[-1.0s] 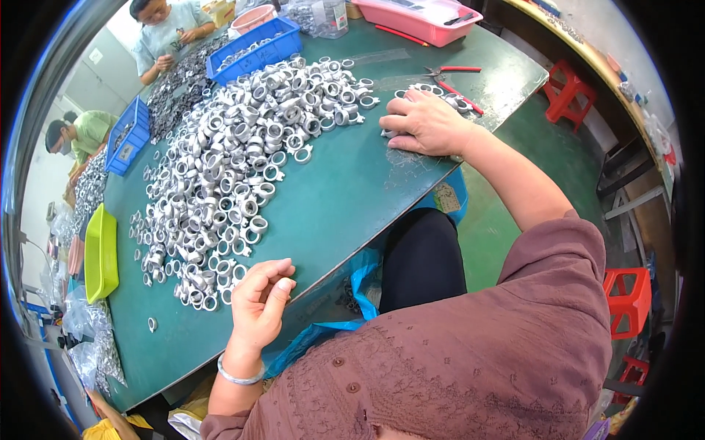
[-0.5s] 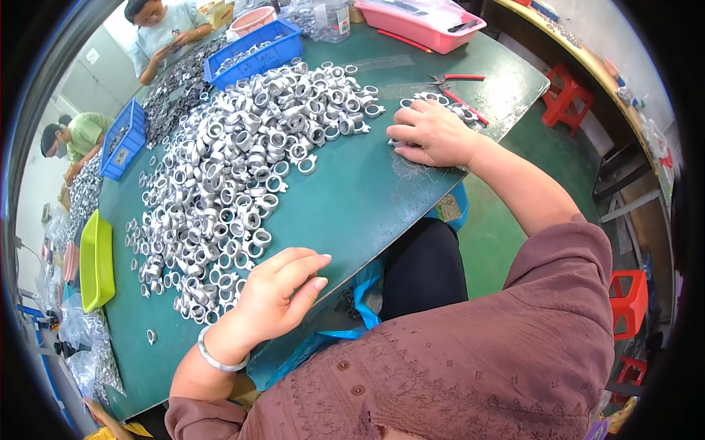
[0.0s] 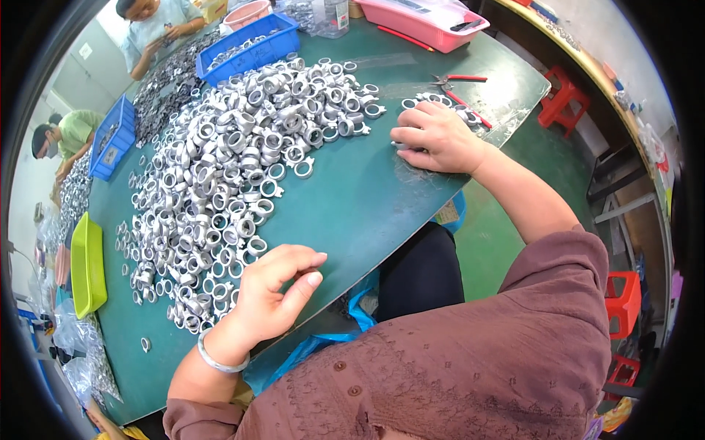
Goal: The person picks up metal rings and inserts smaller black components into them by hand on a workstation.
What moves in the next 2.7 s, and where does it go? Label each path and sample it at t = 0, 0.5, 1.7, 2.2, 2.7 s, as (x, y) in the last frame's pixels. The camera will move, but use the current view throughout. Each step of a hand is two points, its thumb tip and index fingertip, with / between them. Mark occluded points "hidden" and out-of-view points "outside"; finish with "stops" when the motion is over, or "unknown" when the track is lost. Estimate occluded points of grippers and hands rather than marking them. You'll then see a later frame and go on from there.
handful of silver metal rings: (400, 144) (393, 155) (227, 22) hidden hidden
right hand: (405, 152)/(401, 139) (400, 161)/(397, 149) (214, 28)/(219, 27) (221, 31)/(226, 23) (402, 90)/(393, 58)

